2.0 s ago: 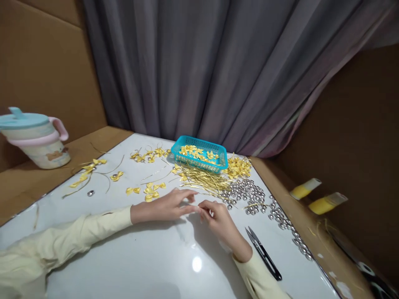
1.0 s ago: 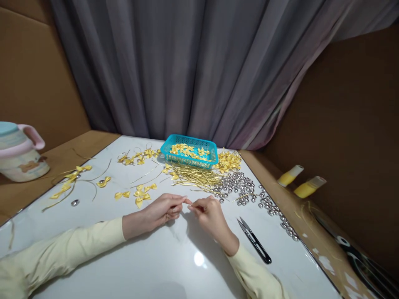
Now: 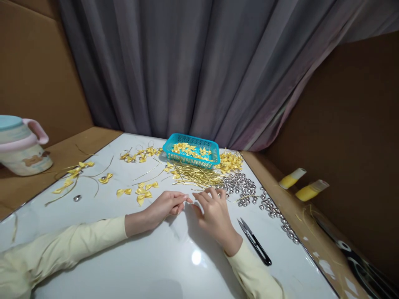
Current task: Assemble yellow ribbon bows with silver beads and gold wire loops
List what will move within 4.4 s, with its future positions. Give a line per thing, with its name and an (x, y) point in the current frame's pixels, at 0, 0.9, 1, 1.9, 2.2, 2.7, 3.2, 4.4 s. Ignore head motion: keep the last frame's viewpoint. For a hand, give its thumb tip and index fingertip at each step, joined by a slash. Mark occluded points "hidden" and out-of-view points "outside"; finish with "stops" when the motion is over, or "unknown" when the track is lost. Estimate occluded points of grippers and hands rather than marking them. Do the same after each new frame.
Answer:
left hand: (190, 198)/(187, 208) (190, 198)/(188, 207) (191, 198)/(188, 207) (189, 203)/(187, 212) (189, 210)/(187, 216) (191, 204)/(188, 211) (190, 203)/(188, 209) (188, 203)/(189, 210)
right hand: (196, 203)/(192, 197) (194, 205)/(195, 215) (193, 206)/(195, 218) (192, 202)/(192, 216) (190, 201)/(193, 217) (192, 199)/(191, 210) (191, 206)/(190, 214) (191, 204)/(187, 209)

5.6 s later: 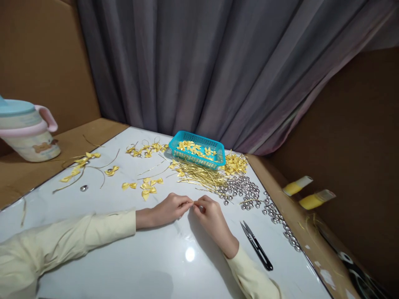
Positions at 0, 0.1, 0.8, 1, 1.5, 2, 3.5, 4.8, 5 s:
left hand: (190, 204)/(191, 212) (189, 205)/(192, 212) (193, 201)/(188, 212) (194, 202)/(188, 212) (194, 203)/(193, 207) (189, 208)/(193, 203) (190, 203)/(190, 209) stops

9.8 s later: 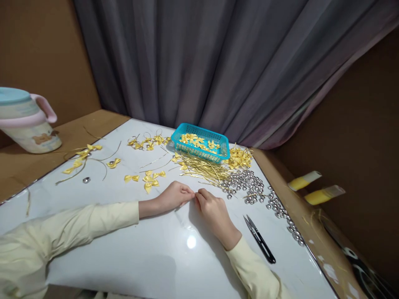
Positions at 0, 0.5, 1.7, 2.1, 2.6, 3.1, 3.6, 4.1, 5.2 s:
thin needle with thread: (195, 194) (197, 194) (196, 195) (197, 196) (198, 194) (197, 196) (195, 198) (198, 200) (196, 202)
right hand: (199, 197)/(196, 200) (202, 195)/(199, 194) (200, 199)/(196, 200) (202, 199)/(197, 200) (205, 200)/(198, 193) (202, 200)/(196, 202) (194, 202)/(194, 201) (201, 203)/(198, 208) (198, 206)/(200, 211)

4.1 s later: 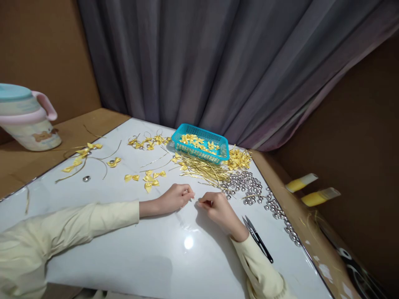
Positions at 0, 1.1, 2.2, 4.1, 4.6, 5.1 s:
thin needle with thread: (198, 200) (196, 202) hidden hidden (213, 185) (210, 192)
yellow ribbon bow: (152, 184) (152, 184) (152, 184) (153, 184) (180, 188) (200, 191)
left hand: (195, 195)/(190, 201) (194, 191)/(189, 197) (189, 262)/(192, 262) (156, 183)/(152, 186) (184, 186)/(184, 190) (201, 192)/(201, 192)

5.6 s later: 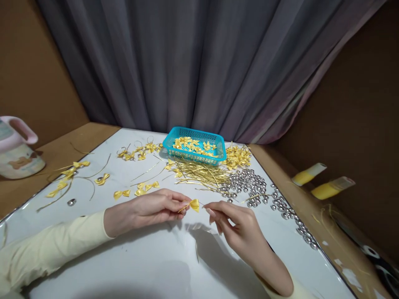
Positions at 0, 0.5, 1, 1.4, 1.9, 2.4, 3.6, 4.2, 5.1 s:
thin needle with thread: (202, 204) (201, 215) (201, 212) (201, 213) (200, 213) (200, 212) (199, 209) (198, 215) hidden
yellow ribbon bow: (190, 206) (190, 208) (192, 206) (192, 205) (193, 204) (194, 204) (194, 200) (198, 211) (202, 231)
left hand: (192, 208)/(192, 206) (193, 210)/(193, 210) (195, 206)/(193, 212) (195, 204)/(194, 211) (195, 203)/(193, 214) (195, 203)/(193, 216) (193, 201)/(192, 216) (194, 213)/(198, 221) (199, 223)/(199, 232)
right hand: (212, 210)/(204, 214) (207, 218)/(208, 232) (205, 215)/(207, 232) (205, 217)/(208, 233) (205, 217)/(208, 233) (205, 218)/(208, 234) (201, 215)/(205, 234) (198, 216)/(198, 229) (206, 214)/(208, 227)

